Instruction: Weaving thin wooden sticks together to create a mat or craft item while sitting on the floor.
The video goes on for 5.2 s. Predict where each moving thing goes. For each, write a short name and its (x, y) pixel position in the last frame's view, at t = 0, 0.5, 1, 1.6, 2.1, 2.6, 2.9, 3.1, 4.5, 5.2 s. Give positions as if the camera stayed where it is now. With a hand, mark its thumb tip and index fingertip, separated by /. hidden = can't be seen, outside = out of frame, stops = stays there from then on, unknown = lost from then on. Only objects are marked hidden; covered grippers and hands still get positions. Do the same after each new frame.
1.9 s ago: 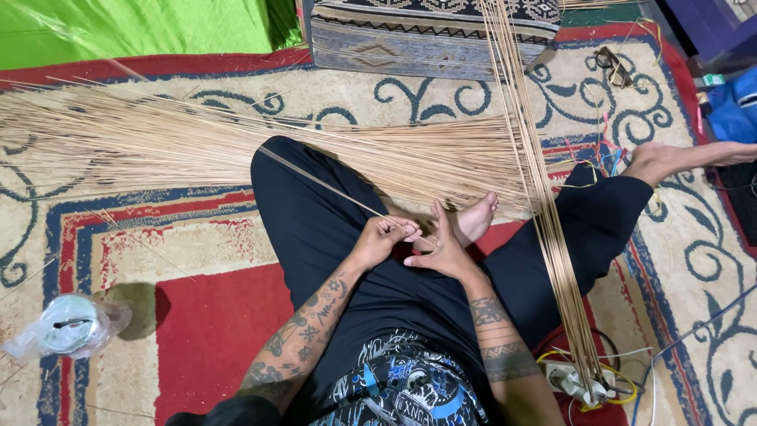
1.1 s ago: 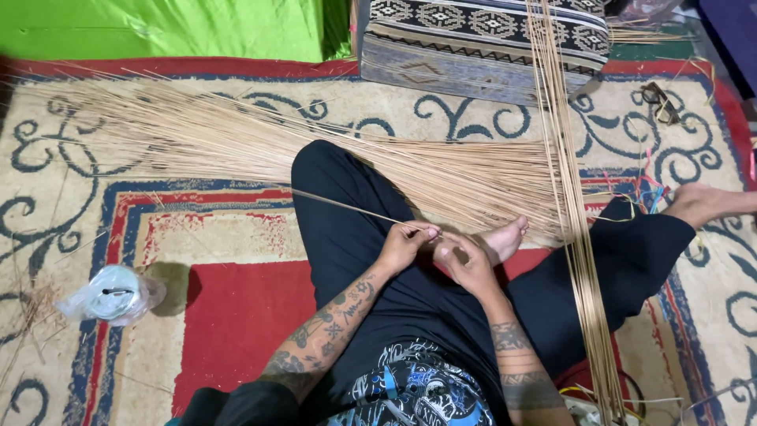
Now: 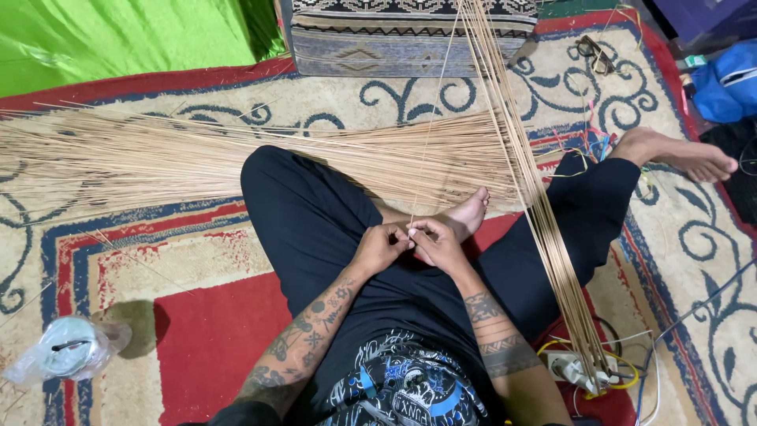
thin wooden stick: (438, 101) (471, 96) (423, 81) (393, 10) (655, 111) (511, 223) (519, 236) (513, 232) (498, 242) (523, 238)
left hand: (407, 243)/(407, 241) (404, 243)/(409, 246) (410, 247)/(406, 250) (404, 230)/(406, 234) (357, 200)/(356, 195) (220, 194)/(221, 189) (332, 215)/(333, 205) (345, 217)/(345, 210) (324, 222)/(327, 220) (355, 233)/(354, 224)
right hand: (410, 232)/(409, 226) (406, 231)/(404, 225) (408, 231)/(404, 225) (400, 173)/(397, 171) (476, 171)/(475, 163) (518, 226)/(522, 220) (499, 232)/(499, 228) (527, 233)/(521, 225) (495, 237)/(490, 236) (497, 237)/(493, 227)

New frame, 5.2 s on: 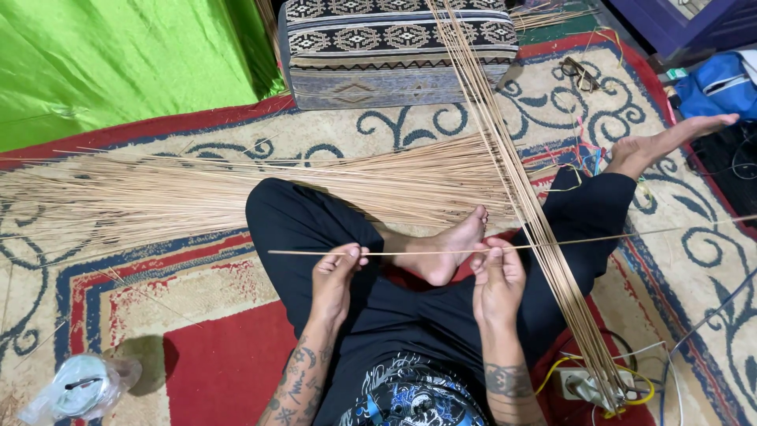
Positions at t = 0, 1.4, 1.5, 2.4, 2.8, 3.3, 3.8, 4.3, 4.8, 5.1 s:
thin wooden stick: (520, 247) (488, 131) (485, 129) hidden hidden hidden hidden hidden hidden hidden
thin wooden stick: hidden hidden hidden hidden hidden (334, 203) (400, 235) (468, 270) (567, 270) (522, 284)
left hand: (357, 252)/(357, 244) (380, 263)/(388, 261) (381, 262)/(389, 260) (401, 213)/(407, 203) (386, 208)/(392, 205) (426, 244)/(427, 236) (423, 243)/(424, 236) (430, 252)/(433, 248) (431, 251)/(429, 248) (423, 256)/(422, 253)
right hand: (495, 247)/(490, 239) (529, 237)/(533, 228) (520, 227)/(524, 219) (533, 226)/(539, 220) (456, 265)/(453, 255) (487, 258)/(478, 245) (501, 249)/(489, 239) (440, 262)/(430, 259) (487, 252)/(477, 252) (479, 256)/(462, 264)

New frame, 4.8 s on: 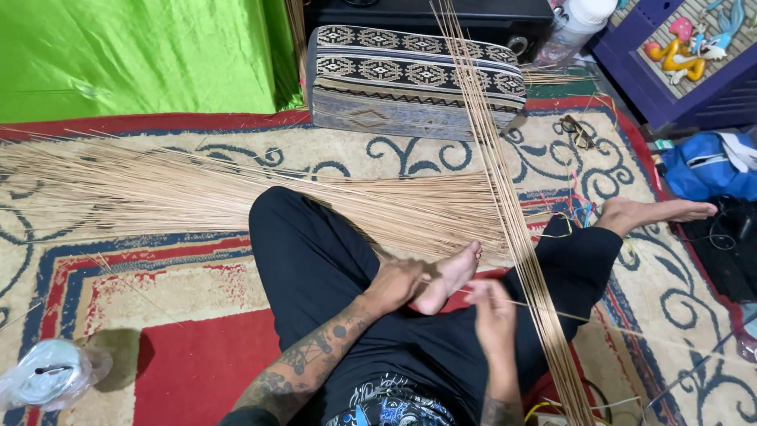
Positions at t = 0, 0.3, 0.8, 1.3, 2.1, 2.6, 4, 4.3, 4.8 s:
thin wooden stick: (556, 312) (512, 321) (467, 319) (427, 331) (424, 332) (418, 328) (295, 230) (289, 229) (350, 197)
left hand: (426, 278)/(424, 275) (419, 282)/(418, 279) (330, 226)/(333, 228) (331, 217)/(331, 214) (339, 203)/(338, 199) (368, 251)/(373, 242) (265, 209)/(277, 205) (357, 251)/(369, 249) (369, 221)/(367, 205)
right hand: (481, 286)/(471, 285) (474, 289)/(456, 295) (450, 301)/(436, 301) (404, 311)/(400, 308) (393, 317)/(392, 303) (399, 315)/(388, 304) (432, 302)/(418, 302) (452, 276)/(444, 262) (376, 255)/(369, 264)

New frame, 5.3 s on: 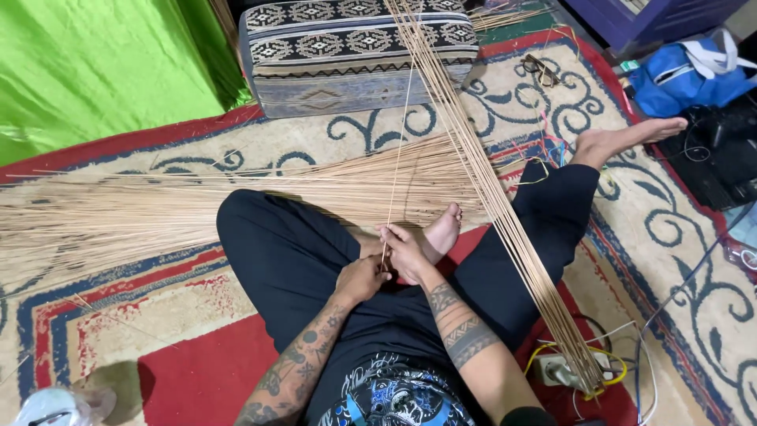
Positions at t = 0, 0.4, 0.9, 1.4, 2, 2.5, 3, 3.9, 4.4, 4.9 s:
thin wooden stick: (402, 130) (411, 146) (366, 116) (474, 108) hidden hidden hidden hidden hidden hidden
thin wooden stick: hidden hidden hidden hidden hidden hidden hidden (253, 178) (244, 186) (187, 167)
left hand: (389, 274)/(386, 269) (368, 251)/(372, 254) (384, 266)/(376, 266) (395, 279)/(389, 273) (388, 265)/(382, 259) (361, 205)/(366, 199) (356, 210)/(362, 205) (322, 202)/(323, 197) (323, 202)/(326, 199) (294, 195)/(296, 195)
right hand: (378, 230)/(375, 227) (371, 246)/(366, 242) (374, 246)/(367, 239) (521, 205)/(517, 190) (521, 247)/(521, 236) (525, 253)/(529, 245) (417, 231)/(420, 208) (419, 243)/(421, 238) (424, 240)/(424, 243) (418, 242)/(417, 240)

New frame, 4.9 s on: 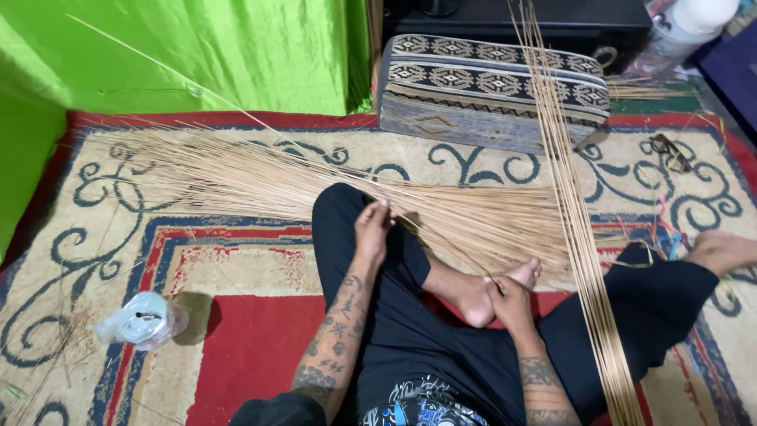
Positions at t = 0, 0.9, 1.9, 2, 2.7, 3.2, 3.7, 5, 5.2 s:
thin wooden stick: (310, 151) (587, 162) (659, 249) (648, 294) (579, 315) (537, 361) (539, 355) (518, 349) (518, 349)
left hand: (387, 202)/(388, 202) (442, 267)/(441, 255) (414, 240)/(422, 243) (412, 239)/(420, 239) (405, 232)/(406, 224) (411, 237)/(416, 233) (418, 241)/(425, 234) (434, 253)/(443, 246) (431, 253)/(437, 249)
right hand: (489, 283)/(487, 281) (470, 275)/(472, 267) (464, 254)/(451, 257) (471, 255)/(455, 258) (469, 262)/(459, 254) (460, 267)/(446, 250) (481, 276)/(463, 246) (473, 267)/(493, 239) (472, 266)/(491, 239)

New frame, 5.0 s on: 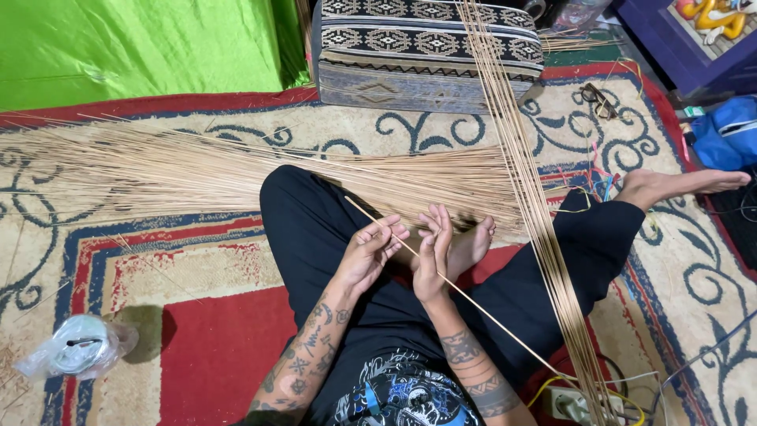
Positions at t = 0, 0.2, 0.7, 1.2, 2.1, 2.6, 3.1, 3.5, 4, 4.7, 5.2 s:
thin wooden stick: (479, 308) (479, 308) (479, 312) (483, 303) (468, 279) (469, 299) (485, 272) (492, 276) (558, 216) (562, 186) (562, 202)
left hand: (390, 227)/(398, 219) (387, 228)/(393, 223) (386, 226)/(392, 223) (384, 226)/(390, 217) (346, 210)/(349, 203) (377, 226)/(382, 219) (359, 212)/(363, 206) (346, 210)/(352, 204) (387, 245)/(388, 237) (398, 253)/(405, 248) (378, 246)/(387, 247)
right hand: (429, 236)/(445, 206) (428, 235)/(443, 206) (431, 238)/(441, 209) (436, 238)/(440, 209) (454, 237)/(429, 217) (413, 237)/(401, 225) (458, 229)/(425, 219) (428, 236)/(417, 228) (455, 232)/(449, 229) (442, 233)/(442, 227) (457, 227)/(458, 218)

